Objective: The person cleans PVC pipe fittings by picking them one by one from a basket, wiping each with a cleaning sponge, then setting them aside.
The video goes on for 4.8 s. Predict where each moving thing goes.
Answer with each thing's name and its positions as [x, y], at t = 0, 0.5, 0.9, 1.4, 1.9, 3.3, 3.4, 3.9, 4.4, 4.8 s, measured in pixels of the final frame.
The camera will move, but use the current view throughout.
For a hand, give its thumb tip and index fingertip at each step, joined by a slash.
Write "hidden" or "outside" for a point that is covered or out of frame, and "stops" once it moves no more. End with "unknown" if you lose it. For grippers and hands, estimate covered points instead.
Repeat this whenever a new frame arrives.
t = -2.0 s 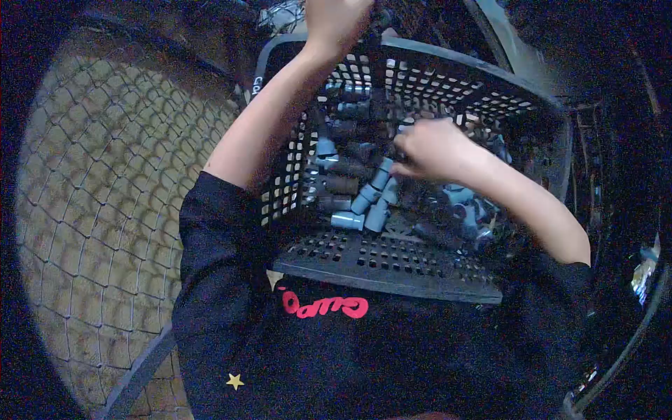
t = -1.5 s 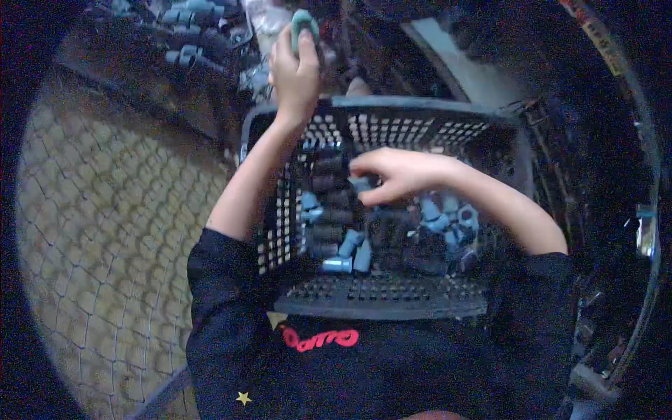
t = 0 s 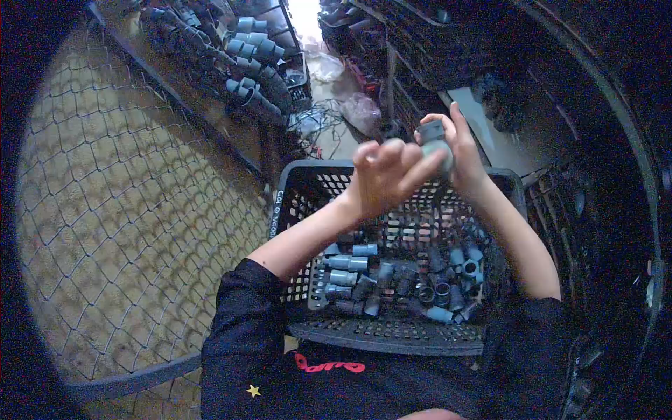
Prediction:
green cleaning sponge: [437, 157] [421, 166] [404, 138] [426, 158] [427, 154] [417, 141] [429, 163] [421, 152] [434, 170] [432, 171]
gray PVC pipe fitting: [433, 135] [410, 137] [414, 142] [419, 140] [421, 141] [432, 157] [424, 146] [431, 151] [426, 144] [424, 149]
left hand: [417, 165]/[438, 152] [403, 168]/[415, 158] [394, 157]/[401, 135] [414, 172]/[423, 151] [407, 163]/[420, 143] [406, 155]/[411, 134] [410, 175]/[426, 154] [407, 163]/[421, 146] [417, 182]/[434, 165] [420, 176]/[433, 168]
right hand: [457, 102]/[423, 118] [413, 130]/[404, 113] [422, 125]/[407, 119] [432, 130]/[411, 122] [431, 126]/[415, 129] [428, 127]/[419, 141] [427, 128]/[419, 143] [430, 125]/[419, 136] [439, 120]/[415, 137] [432, 128]/[417, 143]

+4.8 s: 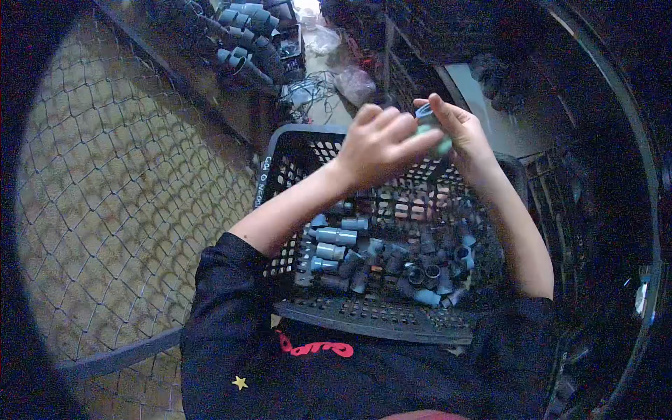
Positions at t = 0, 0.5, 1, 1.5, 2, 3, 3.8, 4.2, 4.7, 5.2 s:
green cleaning sponge: [435, 141] [429, 127] [438, 142] [431, 133] [431, 142] [388, 106] [393, 86] [422, 95] [437, 136] [425, 125]
gray PVC pipe fitting: [427, 118] [438, 126] [431, 118] [433, 97] [418, 108] [427, 108] [452, 87] [434, 104] [463, 75] [484, 83]
left hand: [421, 146]/[435, 137] [411, 141]/[429, 123] [419, 145]/[437, 133] [409, 140]/[429, 122] [410, 147]/[434, 136] [401, 114]/[404, 108] [398, 88]/[402, 79] [409, 111]/[427, 92] [413, 153]/[434, 129] [408, 142]/[426, 117]
right hand: [438, 95]/[419, 111] [445, 90]/[419, 111] [445, 92]/[419, 116] [453, 83]/[420, 103] [435, 97]/[407, 98] [424, 124]/[431, 85] [453, 91]/[459, 74] [446, 94]/[435, 105] [457, 68]/[462, 75] [473, 89]/[488, 76]

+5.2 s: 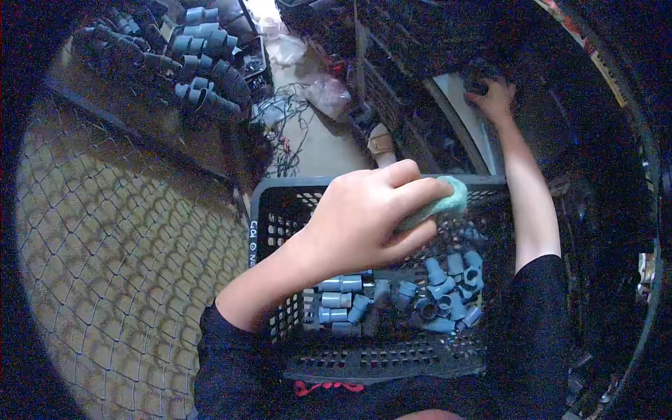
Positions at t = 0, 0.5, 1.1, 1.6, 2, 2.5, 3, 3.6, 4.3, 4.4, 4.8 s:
green cleaning sponge: [443, 199] [408, 138] [333, 119] [361, 77] [455, 103] [444, 120] [445, 128] [451, 131] [440, 123] [454, 132] [450, 127]
gray PVC pipe fitting: hidden hidden [351, 271] [394, 184] [451, 89] [435, 109] [438, 118] [442, 116] [449, 135] [447, 116] [448, 111]
left hand: [423, 223]/[444, 189] [406, 168]/[403, 128] [349, 145]/[331, 100] [351, 110]/[353, 68] [435, 122]/[455, 97] [420, 139]/[443, 112] [429, 149]/[446, 121] [428, 147]/[445, 124] [430, 143]/[441, 116] [433, 149]/[445, 121] [435, 145]/[450, 121]
right hand: [467, 97]/[481, 79] [456, 67]/[466, 50] [362, 274]/[358, 266] [409, 191]/[389, 164] [467, 98]/[444, 92] [454, 104]/[429, 104] [455, 108]/[427, 116] [462, 108]/[434, 121] [462, 108]/[441, 115] [466, 106]/[443, 114] [469, 107]/[442, 110]

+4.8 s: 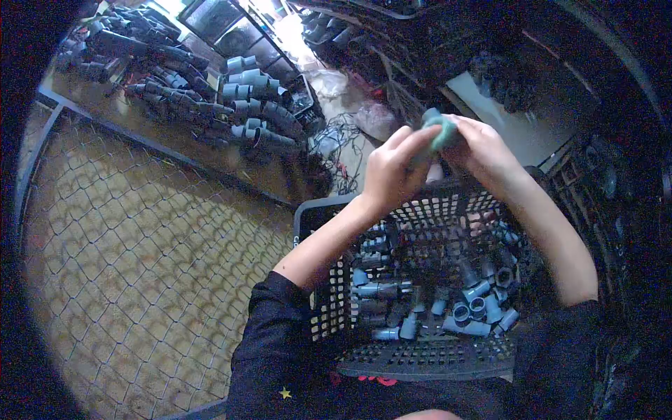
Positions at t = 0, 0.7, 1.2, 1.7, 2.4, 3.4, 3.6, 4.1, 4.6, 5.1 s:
green cleaning sponge: [439, 133] [448, 146] [418, 120] [442, 141] [436, 129] [422, 119] [450, 146] [429, 126] [449, 145] [434, 132]
gray PVC pipe fitting: [437, 120] [440, 125] [443, 134] [436, 124] [451, 115] [446, 132] [438, 127] [448, 138] [444, 128] [456, 147]
left hand: [430, 152]/[436, 128] [429, 162]/[436, 140] [415, 139]/[412, 112] [432, 158]/[440, 133] [423, 150]/[429, 120] [407, 140]/[414, 114] [435, 161]/[450, 140] [421, 149]/[423, 119] [435, 166]/[444, 137] [426, 156]/[429, 128]
right hand: [454, 111]/[433, 120] [458, 104]/[436, 114] [447, 109]/[425, 121] [454, 106]/[431, 116] [472, 92]/[453, 102] [453, 111]/[434, 116] [452, 108]/[435, 115] [448, 112]/[435, 131] [453, 110]/[437, 128] [450, 112]/[437, 136]

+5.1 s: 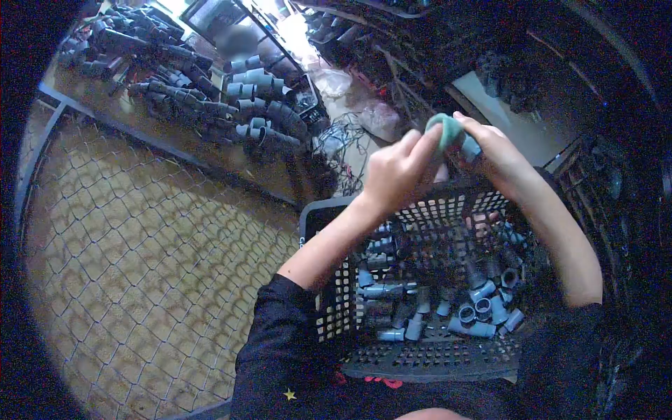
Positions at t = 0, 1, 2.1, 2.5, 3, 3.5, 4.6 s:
green cleaning sponge: [443, 131] [443, 130] [467, 172] [431, 121] [445, 133] [439, 136] [422, 129]
gray PVC pipe fitting: [465, 146] [463, 150] [452, 142] [463, 124] [499, 98] hidden hidden
left hand: [435, 156]/[439, 127] [431, 152]/[435, 124] [448, 179]/[467, 167] [418, 140]/[426, 116] [435, 152]/[443, 128] [427, 156]/[437, 133] [424, 147]/[411, 112]
right hand: [459, 111]/[446, 135] [457, 118]/[442, 138] [455, 111]/[441, 133] [463, 103]/[458, 113] [494, 99]/[500, 86] [487, 124]/[496, 113] [500, 245]/[496, 238]

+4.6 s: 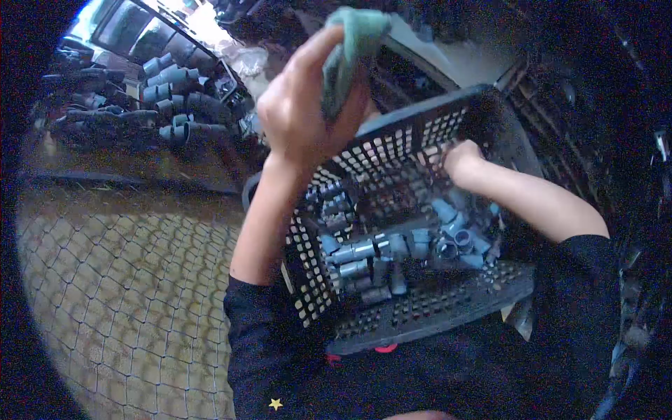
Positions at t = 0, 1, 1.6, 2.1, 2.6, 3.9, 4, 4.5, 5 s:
green cleaning sponge: [354, 46] [402, 63] [399, 57] [416, 95] [391, 69] [412, 77] [397, 65] [405, 74] [398, 78]
gray PVC pipe fitting: hidden [420, 76] [427, 80] [400, 76] [402, 72] [407, 65] [416, 70] [405, 69] [392, 62]
left hand: [360, 69]/[339, 26] [393, 90]/[397, 58] [391, 88]/[400, 55] [398, 108]/[419, 89] [376, 90]/[386, 62] [396, 95]/[411, 69] [379, 84]/[390, 57] [387, 94]/[406, 67] [383, 98]/[397, 71]
right hand: [461, 174]/[454, 168] [417, 47]/[390, 61] [427, 41]/[401, 58] [407, 54]/[385, 62] [407, 51]/[390, 52] [416, 32]/[389, 59] [415, 37]/[389, 58] [408, 43]/[389, 59] [406, 47]/[385, 52]

